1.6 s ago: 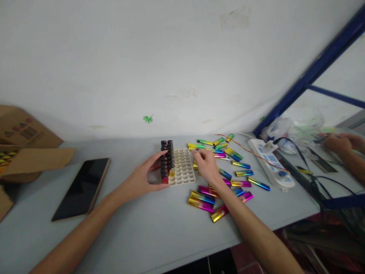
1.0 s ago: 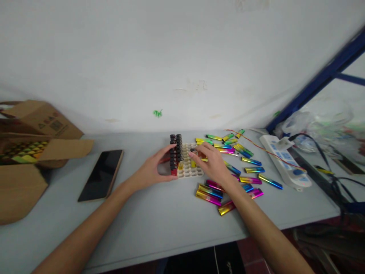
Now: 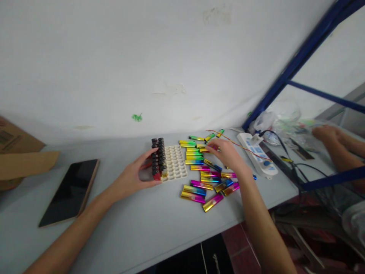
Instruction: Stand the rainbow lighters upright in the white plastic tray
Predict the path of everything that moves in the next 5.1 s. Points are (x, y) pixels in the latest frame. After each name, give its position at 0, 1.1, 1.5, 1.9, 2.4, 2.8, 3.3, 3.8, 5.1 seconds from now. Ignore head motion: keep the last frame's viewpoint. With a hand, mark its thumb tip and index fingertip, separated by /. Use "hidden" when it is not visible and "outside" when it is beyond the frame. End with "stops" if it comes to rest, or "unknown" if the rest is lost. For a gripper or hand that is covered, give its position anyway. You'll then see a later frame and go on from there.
rainbow lighter: hidden (198, 144) (182, 153) (186, 158) (185, 158) (173, 173) (164, 174) (155, 180) (155, 180)
left hand: (161, 181)/(158, 149) (160, 180)/(158, 150) (160, 181)/(158, 150) (161, 181)/(158, 150) (161, 182)/(158, 150) (161, 183)/(159, 150) (161, 183)/(158, 150) (160, 181)/(158, 150) (153, 185)/(154, 151)
right hand: (205, 149)/(205, 152) (195, 135)/(195, 136) (178, 151)/(178, 159) (184, 147)/(188, 164) (182, 147)/(179, 159) (168, 167)/(178, 170) (159, 181)/(168, 179) (166, 189)/(167, 157) (201, 157)/(200, 157)

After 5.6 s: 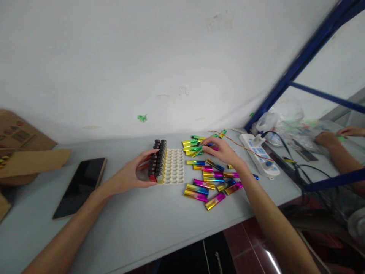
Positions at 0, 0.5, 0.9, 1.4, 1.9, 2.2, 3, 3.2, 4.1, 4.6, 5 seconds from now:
green-gold rainbow lighter: (197, 151) (192, 142) (188, 153) (186, 151) (170, 144) stops
green-gold rainbow lighter: (192, 153) (192, 153) (192, 153) (192, 153) (192, 153) (192, 153) (192, 153) (192, 153) (185, 146) (186, 150) (184, 151)
right hand: (202, 148)/(203, 147) (190, 131)/(190, 142) (185, 145)/(188, 158) (183, 140)/(178, 152) (168, 140)/(174, 141) (169, 144)/(172, 143) (201, 152)/(199, 151) (200, 155)/(198, 153) (186, 140)/(185, 150) (186, 142)/(188, 159) (181, 143)/(178, 150)

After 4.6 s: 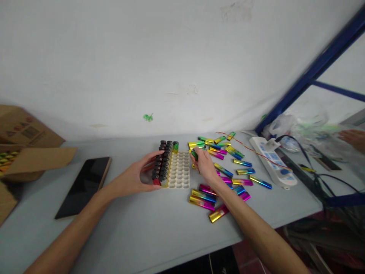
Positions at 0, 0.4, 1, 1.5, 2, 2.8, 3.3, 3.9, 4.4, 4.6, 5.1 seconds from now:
green-gold rainbow lighter: (194, 155) (192, 155) (175, 153) (175, 154) (174, 150) stops
green-gold rainbow lighter: hidden hidden hidden hidden (198, 151) (200, 147) (199, 154) (186, 159) (174, 155) stops
right hand: (193, 144)/(195, 162) (188, 145)/(184, 152) (175, 147)/(182, 151) (178, 154)/(181, 155) (203, 153)/(201, 151) (199, 137)/(199, 152) (197, 141)/(199, 160) (183, 151)/(184, 152) (177, 154)/(176, 153) (178, 152)/(180, 153) (201, 150)/(199, 148)

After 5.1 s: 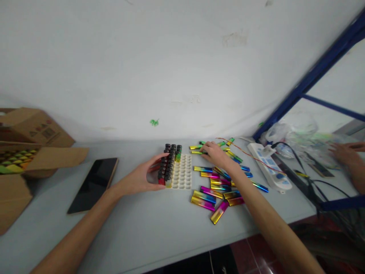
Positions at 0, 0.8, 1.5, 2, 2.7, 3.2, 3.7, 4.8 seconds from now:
green-gold rainbow lighter: (198, 152) (191, 155) (198, 156) (194, 154) (180, 160) stops
green-gold rainbow lighter: (196, 148) (196, 148) (196, 148) (196, 148) (196, 148) (195, 147) (201, 147) (199, 159)
right hand: (202, 154)/(200, 152) (188, 148)/(187, 152) (190, 153)/(196, 164) (187, 152)/(189, 158) (178, 158)/(180, 160) (199, 152)/(193, 147) (203, 149)/(197, 145) (191, 151)/(190, 155)

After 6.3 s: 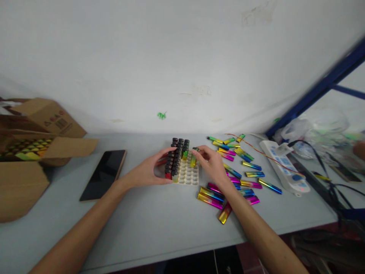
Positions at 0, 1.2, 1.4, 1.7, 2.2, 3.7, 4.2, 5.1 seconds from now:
green-gold rainbow lighter: (194, 158) (185, 155) stops
green-gold rainbow lighter: (215, 139) (215, 139) (215, 139) (215, 139) (214, 138) (212, 149) (196, 156) (184, 160)
right hand: (192, 152)/(193, 154) (221, 142)/(221, 138) (227, 140)/(225, 135) (223, 138)/(220, 134) (209, 139)/(211, 137) (205, 147)/(210, 155) (192, 153)/(198, 158) (186, 166)/(191, 163)

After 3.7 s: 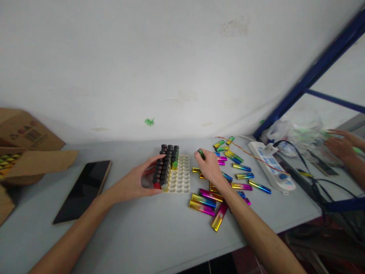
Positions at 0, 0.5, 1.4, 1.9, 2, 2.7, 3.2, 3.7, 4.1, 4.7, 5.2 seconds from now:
green-gold rainbow lighter: (201, 155) (186, 163) (174, 168) stops
green-gold rainbow lighter: (219, 143) (219, 143) (219, 143) (218, 145) (218, 147) (211, 144) (195, 155) (196, 158) (192, 157) (175, 171) (172, 172)
right hand: (195, 152)/(200, 161) (182, 160)/(188, 165) (176, 173)/(181, 170) (214, 149)/(212, 146) (212, 151)/(211, 146) (211, 145)/(210, 144) (193, 149)/(191, 156) (188, 155)/(195, 166) (183, 156)/(188, 165) (173, 171)/(180, 176) (208, 151)/(208, 155)

